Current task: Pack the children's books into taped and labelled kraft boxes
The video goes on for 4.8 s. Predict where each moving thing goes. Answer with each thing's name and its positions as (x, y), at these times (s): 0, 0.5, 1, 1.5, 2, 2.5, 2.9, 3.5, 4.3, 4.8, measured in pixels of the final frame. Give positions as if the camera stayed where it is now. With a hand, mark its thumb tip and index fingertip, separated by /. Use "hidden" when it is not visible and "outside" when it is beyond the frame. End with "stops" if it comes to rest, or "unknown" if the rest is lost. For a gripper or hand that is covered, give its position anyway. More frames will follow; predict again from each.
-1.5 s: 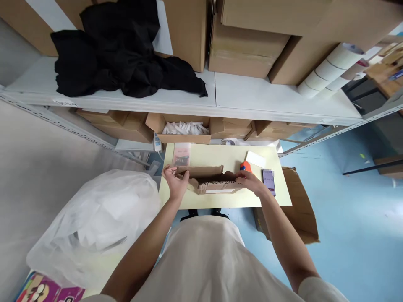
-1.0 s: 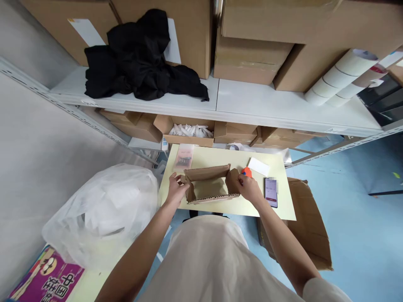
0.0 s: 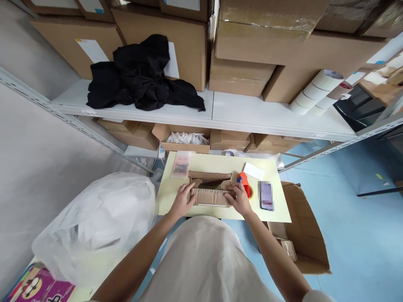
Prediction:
small kraft box with white labels: (210, 189) (206, 193) (209, 191) (209, 192) (211, 190) (212, 190) (211, 192) (208, 196) stops
orange and blue tape dispenser: (244, 184) (244, 184) (244, 184) (244, 184) (244, 184) (244, 184) (243, 182) (226, 188) (225, 190) (225, 192)
left hand: (194, 195)/(196, 184) (187, 195)/(185, 183) (194, 192)/(193, 178) (197, 195)/(197, 183) (207, 201)/(205, 183) (210, 201)/(209, 184) (210, 205)/(208, 187) (208, 208)/(207, 190) (198, 186)/(199, 190) (186, 188)/(186, 192)
right hand: (225, 195)/(226, 188) (221, 198)/(219, 184) (224, 199)/(225, 185) (225, 197)/(223, 187) (225, 193)/(227, 186) (234, 189)/(233, 186) (238, 188)/(241, 190) (231, 178)/(240, 188) (231, 182)/(241, 191) (228, 185)/(239, 194)

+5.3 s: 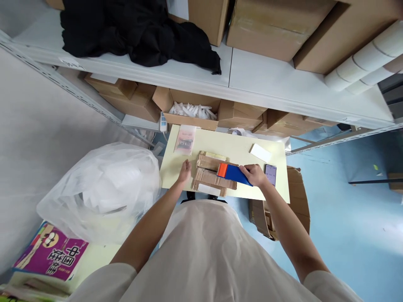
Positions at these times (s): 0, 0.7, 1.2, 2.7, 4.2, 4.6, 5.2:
small kraft box with white labels: (211, 174) (216, 171) (215, 168) (218, 169) (218, 168) (219, 166) (221, 168)
orange and blue tape dispenser: (234, 174) (252, 174) (248, 172) (252, 168) stops
left hand: (194, 163)/(189, 156) (205, 181)/(211, 156) (226, 187)/(227, 160) (225, 176)/(224, 156) (195, 165)/(195, 159) (204, 179)/(203, 167) (206, 166)/(200, 157)
right hand: (240, 166)/(248, 177) (256, 167)/(262, 178) (250, 167)/(257, 175) (250, 173)/(251, 174) (240, 169)/(238, 162) (235, 181)/(232, 174) (242, 170)/(238, 169)

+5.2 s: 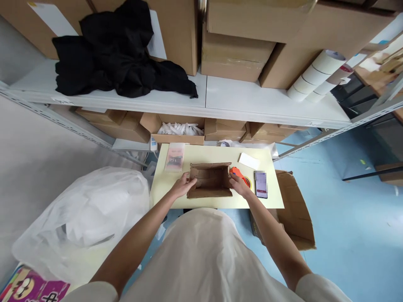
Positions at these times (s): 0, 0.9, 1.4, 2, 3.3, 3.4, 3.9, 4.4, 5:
small kraft box with white labels: (210, 180) (209, 175) (211, 173) hidden (207, 173) stops
pink plastic-wrapped book packet: (175, 156) (175, 156) (175, 156) (176, 155) (211, 173) stops
left hand: (195, 180)/(189, 172) (195, 180)/(192, 167) (197, 183)/(188, 165) (176, 166)/(166, 161) (199, 176)/(204, 170) (196, 179)/(200, 168) (194, 202)/(190, 170) (190, 184)/(192, 174) (193, 175)/(191, 164)
right hand: (230, 180)/(226, 179) (223, 187)/(224, 174) (223, 189)/(231, 167) unknown

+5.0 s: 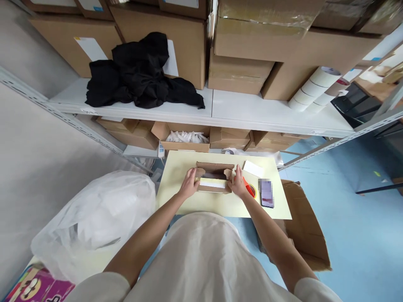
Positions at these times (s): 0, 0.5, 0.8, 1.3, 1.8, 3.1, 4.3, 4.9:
small kraft box with white labels: (214, 178) (212, 179) (213, 179) (212, 182) (209, 189) (204, 188) (208, 186) (210, 184)
orange and blue tape dispenser: (249, 188) (249, 188) (249, 188) (243, 184) (222, 179) (228, 184) (227, 184) (239, 184)
left hand: (198, 181)/(196, 170) (198, 181)/(188, 169) (211, 197)/(210, 173) (213, 196)/(212, 175) (210, 203)/(210, 183) (178, 181)/(177, 183) (198, 200)/(204, 175) (209, 202)/(209, 175)
right hand: (229, 181)/(235, 166) (227, 184)/(225, 173) (225, 186)/(226, 173) (239, 190)/(242, 183) (229, 172)/(230, 179) (229, 176)/(235, 184) (230, 178)/(231, 184) (239, 180)/(239, 184)

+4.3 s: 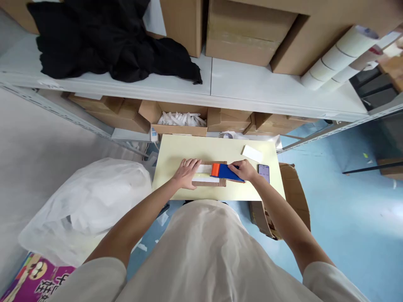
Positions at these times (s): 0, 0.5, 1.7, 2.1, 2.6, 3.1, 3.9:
small kraft box with white labels: (207, 174) (208, 171) (205, 172) (208, 173) (205, 172) (205, 174) (207, 160)
orange and blue tape dispenser: (227, 172) (238, 170) (247, 168) (246, 170) (246, 171) (245, 173) (244, 170)
left hand: (196, 187)/(201, 161) (207, 188)/(207, 161) (226, 183)/(226, 174) (228, 180)/(227, 161) (191, 173)/(186, 166) (193, 181)/(189, 170) (202, 162)/(194, 147)
right hand: (229, 165)/(231, 171) (238, 166)/(238, 170) (230, 171)/(230, 171) (247, 173)/(246, 171) (242, 182)/(245, 170) (220, 180)/(221, 169) (235, 169)/(239, 165)

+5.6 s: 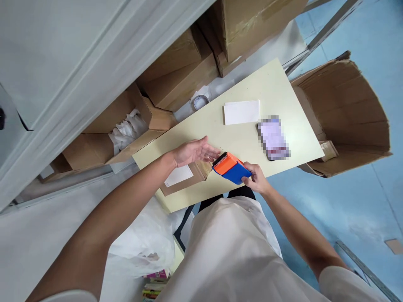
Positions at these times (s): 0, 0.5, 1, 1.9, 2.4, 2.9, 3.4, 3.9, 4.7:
small kraft box with white labels: (181, 174) (181, 174) (183, 170) (176, 176) (178, 177) (180, 168) (178, 167) (181, 169) (184, 161)
orange and blue tape dispenser: (232, 169) (230, 166) (223, 184) (215, 186) (217, 192) (205, 153) (204, 151) (227, 182) (214, 151)
left hand: (215, 144)/(221, 154) (212, 148)/(209, 144) (203, 154)/(207, 137) (188, 183)/(199, 168) (188, 175)/(194, 159) (188, 157)/(191, 138) (190, 157)/(191, 138) (191, 158)/(190, 140) (187, 159)/(182, 147)
right hand: (240, 178)/(244, 177) (239, 166)/(233, 176) (226, 177)/(221, 183) (218, 179)/(213, 185) (223, 183)/(216, 185) (210, 136)/(210, 141) (209, 161)/(210, 138) (235, 188)/(226, 170) (225, 157)/(214, 139)

